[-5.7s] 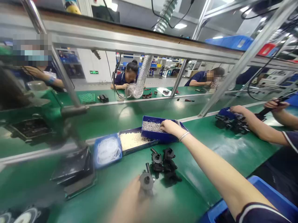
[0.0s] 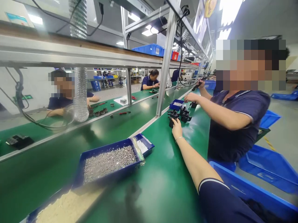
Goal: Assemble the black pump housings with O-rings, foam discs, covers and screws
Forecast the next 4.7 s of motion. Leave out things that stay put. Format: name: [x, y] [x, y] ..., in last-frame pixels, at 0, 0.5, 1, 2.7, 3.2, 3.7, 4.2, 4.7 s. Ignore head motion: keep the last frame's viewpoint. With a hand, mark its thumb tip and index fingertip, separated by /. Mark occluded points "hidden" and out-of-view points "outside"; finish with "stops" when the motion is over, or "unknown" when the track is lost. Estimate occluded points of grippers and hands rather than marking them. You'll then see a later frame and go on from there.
right hand: [170, 123]/[172, 119] [142, 141]/[142, 136] [165, 171]/[164, 161] [128, 150]/[130, 143] outside unknown

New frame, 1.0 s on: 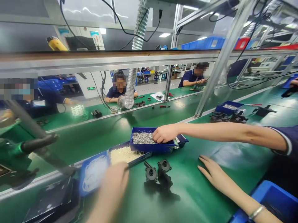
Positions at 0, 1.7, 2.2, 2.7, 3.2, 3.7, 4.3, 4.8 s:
black pump cover with spout: hidden [150, 187] [150, 187] [150, 187] [150, 187] [148, 193] [110, 209] [108, 215]
small white pin: hidden hidden [119, 194] [107, 216] outside [143, 192] [115, 216] [108, 220]
right hand: [198, 167]/[197, 159] [171, 131]/[171, 129] [119, 190]/[120, 188] [107, 218]/[111, 222] outside [145, 197]/[144, 202] [116, 222]/outside outside

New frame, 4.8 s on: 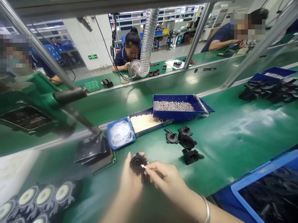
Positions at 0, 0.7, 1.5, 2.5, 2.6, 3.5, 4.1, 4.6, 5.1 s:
black pump cover with spout: [138, 164] [140, 162] hidden [130, 163] [126, 166] [127, 179] [123, 185] [80, 148] [80, 144]
black pump housing with white rotor: [63, 193] [63, 193] [63, 193] [124, 184] [123, 182] [119, 192] [118, 200] [76, 159] [76, 155]
left hand: [131, 153]/[142, 155] [133, 159]/[143, 156] [144, 169]/[141, 149] [133, 196]/[127, 166] [133, 194]/[122, 163] [134, 197]/[127, 175] [128, 200]/[119, 179] [92, 154]/[81, 140] [93, 152]/[83, 138]
right hand: [148, 171]/[146, 174] [150, 172]/[149, 178] [142, 168]/[136, 165] [128, 161]/[132, 159] [123, 164]/[127, 160] [122, 185]/[130, 179] [123, 180]/[126, 170] unknown

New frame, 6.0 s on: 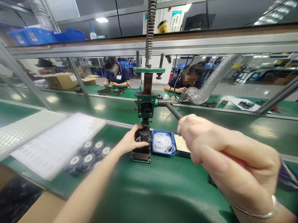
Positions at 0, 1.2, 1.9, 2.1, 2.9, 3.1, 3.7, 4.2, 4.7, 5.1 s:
black pump cover with spout: [143, 133] [187, 189] [196, 195] stops
black pump housing with white rotor: [143, 139] [184, 194] [194, 201] [196, 202] [197, 205] stops
left hand: [148, 144]/[143, 129] [182, 203]/[186, 185] [199, 206]/[204, 199] [200, 211]/[199, 190] [200, 175]/[194, 166] [188, 183]/[185, 183] [187, 189]/[187, 178] [205, 183]/[206, 188] [213, 184]/[204, 180] [210, 183]/[202, 182]
right hand: [193, 154]/[199, 170] [217, 134]/[223, 137] [227, 139]/[227, 142] [234, 137]/[232, 140] [206, 171]/[200, 173] [213, 174]/[207, 175] [213, 183]/[205, 183] [215, 179]/[210, 183] [214, 177]/[207, 179] [209, 174]/[202, 176]

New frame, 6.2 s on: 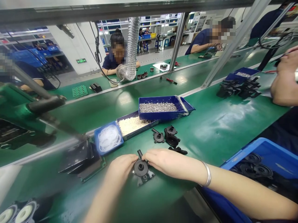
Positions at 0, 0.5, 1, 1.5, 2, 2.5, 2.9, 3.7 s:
left hand: [135, 162]/[139, 159] [138, 179]/[138, 160] [143, 181]/[137, 157] [144, 181]/[134, 156] [143, 181]/[133, 155] [142, 181]/[133, 155] [142, 182]/[140, 162] [145, 188]/[138, 161]
right hand: [150, 164]/[145, 163] [149, 165]/[145, 164] [157, 109]/[158, 110] [149, 113]/[149, 114] [147, 181]/[140, 180] [146, 183]/[135, 182] [157, 188]/[144, 181] [147, 190]/[140, 174]

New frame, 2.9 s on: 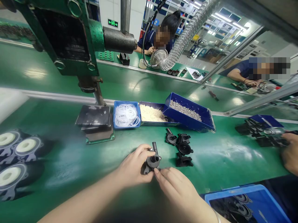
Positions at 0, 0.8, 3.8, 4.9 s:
black pump housing with white rotor: [150, 168] [155, 171] hidden hidden
black pump housing with white rotor: [6, 140] hidden outside [66, 148]
black pump housing with white rotor: [27, 147] hidden [32, 146] [85, 154]
black pump housing with white rotor: [10, 177] hidden [7, 179] [67, 191]
left hand: [149, 172]/[155, 154] [149, 178]/[152, 152] [2, 153]/[4, 131] [69, 164]/[66, 138]
right hand: [163, 183]/[153, 172] [151, 181]/[151, 164] unknown

